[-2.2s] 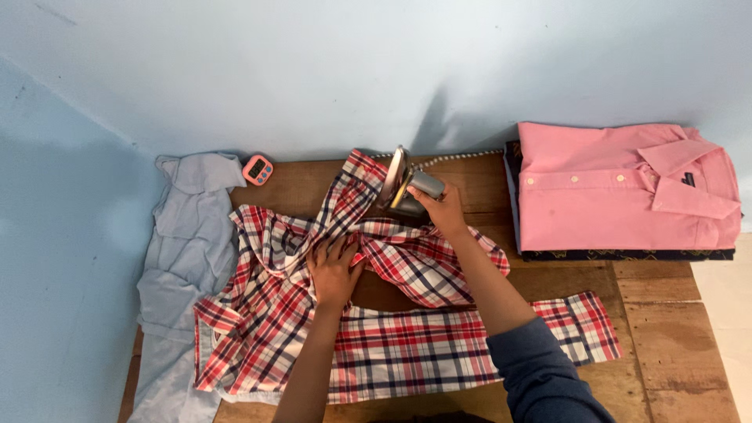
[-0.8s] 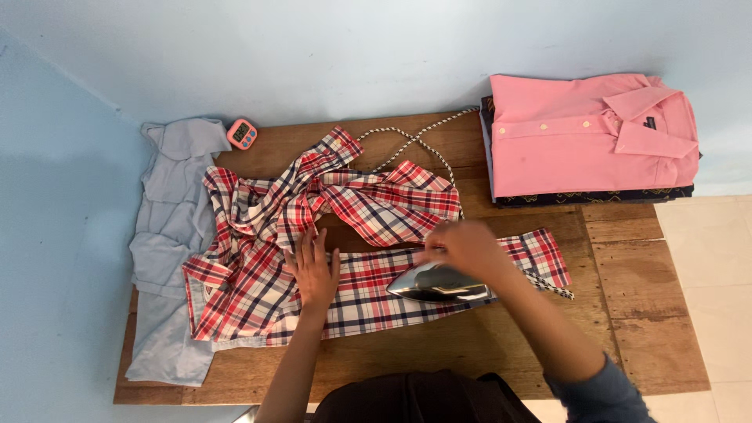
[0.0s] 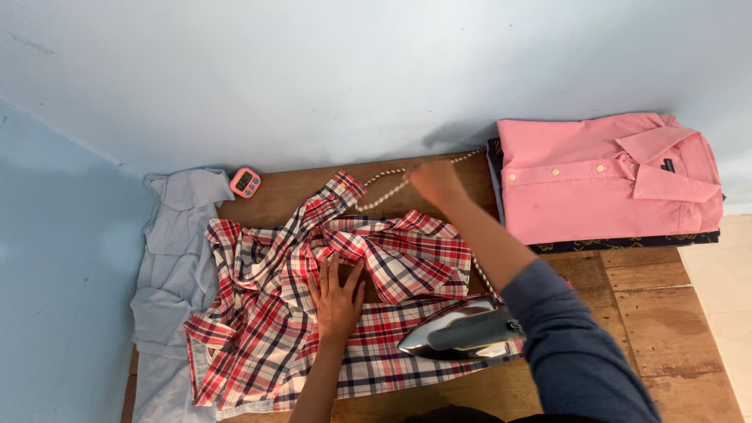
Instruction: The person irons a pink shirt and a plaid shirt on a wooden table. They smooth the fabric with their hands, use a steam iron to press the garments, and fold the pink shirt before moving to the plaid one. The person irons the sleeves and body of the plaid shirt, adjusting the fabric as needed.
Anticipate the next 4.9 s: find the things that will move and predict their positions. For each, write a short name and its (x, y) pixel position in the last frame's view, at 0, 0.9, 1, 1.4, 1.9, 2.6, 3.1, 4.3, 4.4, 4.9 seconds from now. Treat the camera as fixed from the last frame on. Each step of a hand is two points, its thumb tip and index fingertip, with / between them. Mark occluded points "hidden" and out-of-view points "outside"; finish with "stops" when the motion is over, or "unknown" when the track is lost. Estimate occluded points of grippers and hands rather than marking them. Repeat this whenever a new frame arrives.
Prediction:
grey steam iron with braided cord: (461, 334) (461, 334) (461, 334) (461, 334) (461, 334) (372, 347) (332, 348) (375, 334) (381, 323) (406, 337)
red plaid shirt: (308, 294) (308, 294) (302, 295) (296, 291) (286, 277) (304, 267) stops
left hand: (363, 284)/(362, 261) (340, 295)/(337, 279) (321, 310)/(312, 294) (315, 300)/(308, 276) (297, 340)/(288, 317) (279, 355)/(273, 339) (271, 358)/(269, 338) (269, 355)/(280, 338) stops
right hand: (420, 175)/(413, 171) (574, 256)/(574, 257) (542, 283)/(536, 270) (541, 295)/(549, 267) (515, 326)/(517, 309) (352, 362)/(375, 336) (307, 364)/(332, 341) (349, 334)/(378, 319) (354, 323)/(385, 312) (381, 354)/(410, 336)

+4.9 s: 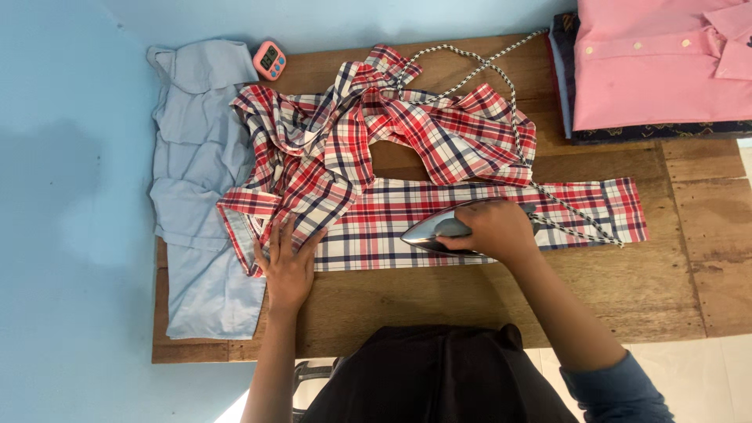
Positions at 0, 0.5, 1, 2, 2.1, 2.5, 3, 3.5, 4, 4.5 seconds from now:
grey steam iron with braided cord: (458, 229) (404, 239) (457, 229) (416, 233) (386, 237) (383, 243) (411, 221) (416, 239) (379, 246) (461, 229)
left hand: (310, 249)/(323, 232) (311, 247)/(322, 234) (308, 248)/(323, 234) (300, 254)/(318, 236) (297, 256)/(314, 236) (294, 253)/(313, 236) (296, 252)/(312, 237) (296, 253)/(313, 236) (311, 249)/(308, 234) (307, 246)/(307, 232)
right hand: (435, 242)/(463, 228) (377, 261)/(399, 234) (433, 243)/(460, 223) (393, 247)/(419, 224) (359, 252)/(381, 225) (358, 263)/(374, 235) (386, 231)/(409, 209) (394, 261)/(411, 233) (350, 268)/(370, 238) (440, 236)/(473, 219)

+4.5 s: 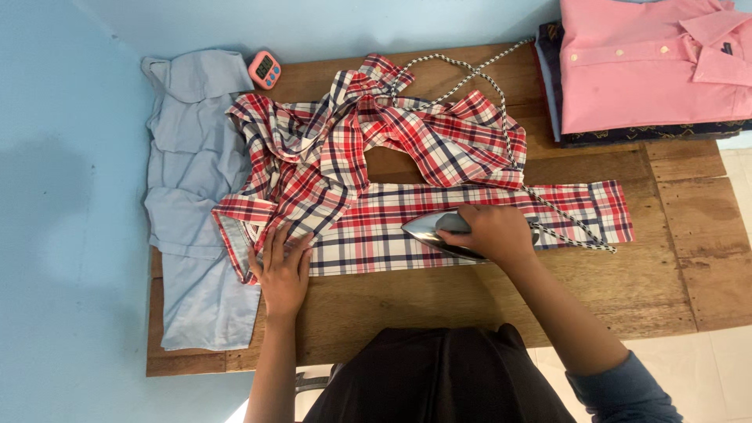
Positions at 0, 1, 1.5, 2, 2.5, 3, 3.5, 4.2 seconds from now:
grey steam iron with braided cord: (459, 231) (422, 221) (429, 219) (426, 225) (480, 225) (493, 236) (529, 226) (554, 216)
left hand: (308, 250)/(309, 236) (306, 249)/(307, 235) (306, 249)/(307, 235) (305, 248)/(305, 234) (304, 249)/(305, 234) (403, 213)/(400, 193) (411, 212)/(399, 188) (412, 214)/(402, 190)
right hand: (440, 238)/(471, 222) (394, 225)/(420, 209) (401, 219)/(429, 207) (398, 241)/(418, 217) (455, 235)/(473, 215) (467, 246)/(488, 230) (501, 229)/(519, 211) (526, 216)/(550, 205)

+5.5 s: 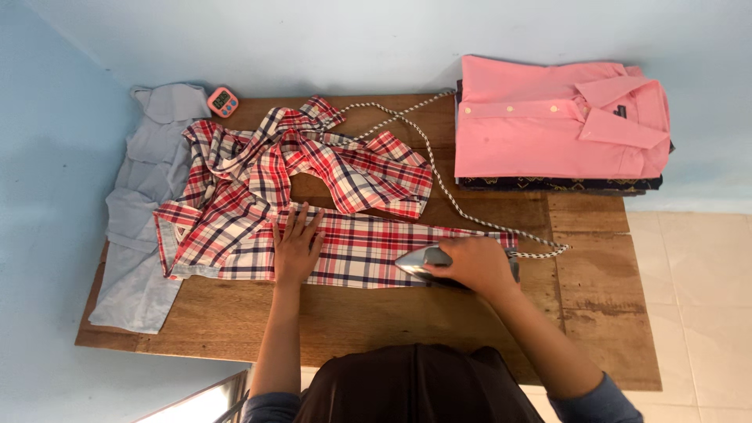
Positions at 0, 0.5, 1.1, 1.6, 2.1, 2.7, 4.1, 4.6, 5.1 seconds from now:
grey steam iron with braided cord: (451, 263) (485, 270) (517, 256) (530, 213) (563, 207) (565, 215) stops
red plaid shirt: (266, 192) (266, 192) (266, 192) (266, 192) (266, 192) (265, 179) (275, 180) (319, 240) (312, 245)
left hand: (322, 231)/(321, 211) (322, 232)/(320, 212) (321, 233)/(319, 213) (318, 233)/(317, 212) (390, 275)/(380, 240) (144, 323)/(145, 324) (232, 262)/(222, 256) (210, 337)/(212, 311) (200, 273)/(194, 258)
right hand: (425, 267)/(449, 253) (463, 275)/(491, 267) (492, 244)/(525, 242) (541, 207)/(562, 212) (597, 221)/(581, 215) (605, 238)/(613, 240) (357, 248)/(357, 223) (444, 304)/(453, 297) (410, 209)/(415, 201)

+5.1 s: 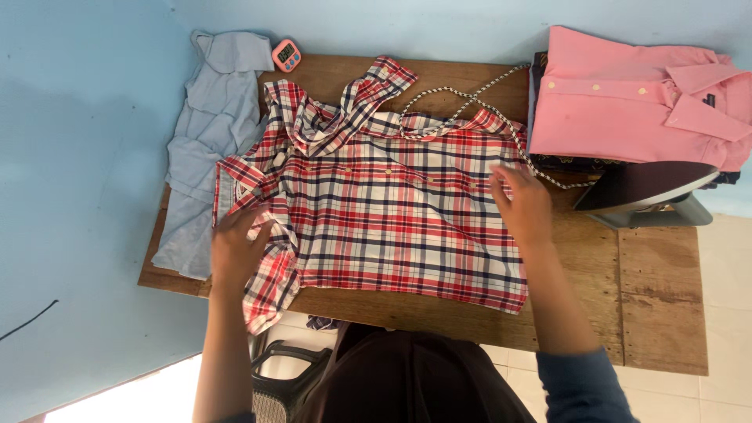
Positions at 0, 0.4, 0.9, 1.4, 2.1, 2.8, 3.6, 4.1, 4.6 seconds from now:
red plaid shirt: (382, 206) (382, 196) (384, 184) (374, 175) (374, 175) (381, 183) (387, 188) (387, 190) (395, 191)
left hand: (270, 222)/(264, 207) (285, 157)/(280, 142) (289, 128)/(284, 115) (214, 184)/(203, 171) (162, 204)/(158, 191) (256, 165)/(262, 164) (248, 154)/(234, 134) (276, 191)/(263, 168) (278, 200)/(264, 176)
right hand: (491, 179)/(495, 172) (464, 145)/(486, 130) (467, 133)/(493, 125) (453, 156)/(467, 140) (428, 166)/(446, 146) (434, 172)/(450, 151) (412, 167)/(422, 145) (456, 205)/(472, 179) (553, 243)/(557, 238)

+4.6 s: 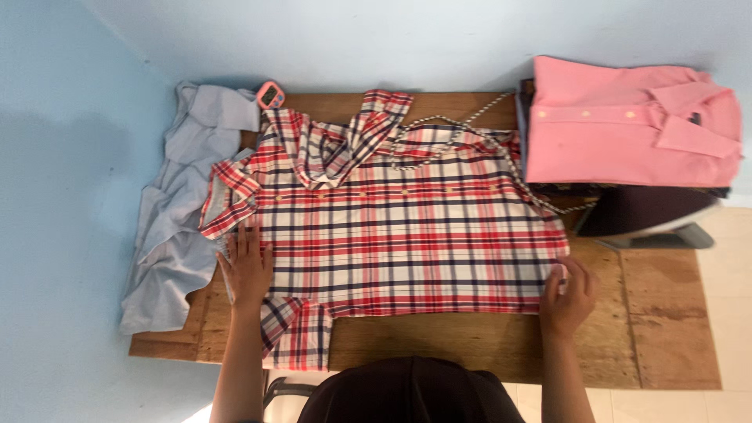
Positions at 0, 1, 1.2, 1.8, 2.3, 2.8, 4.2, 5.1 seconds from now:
grey steam iron with braided cord: (649, 219) (649, 219) (649, 219) (649, 219) (639, 213) (642, 201) (336, 230) (333, 217)
light blue shirt: (180, 197) (180, 197) (180, 197) (180, 197) (180, 197) (180, 197) (180, 197) (187, 179)
left hand: (273, 245)/(256, 222) (334, 265)/(319, 241) (340, 263)/(323, 239) (423, 261)/(404, 231) (548, 247)/(552, 223) (361, 273)/(351, 260) (266, 274)/(247, 256) (215, 239)/(201, 225)
right hand: (558, 265)/(561, 259) (519, 240)/(534, 212) (527, 242)/(539, 216) (675, 244)/(725, 240) (663, 218)/(672, 216) (671, 206)/(689, 203) (308, 225)/(340, 221) (313, 212)/(333, 193)

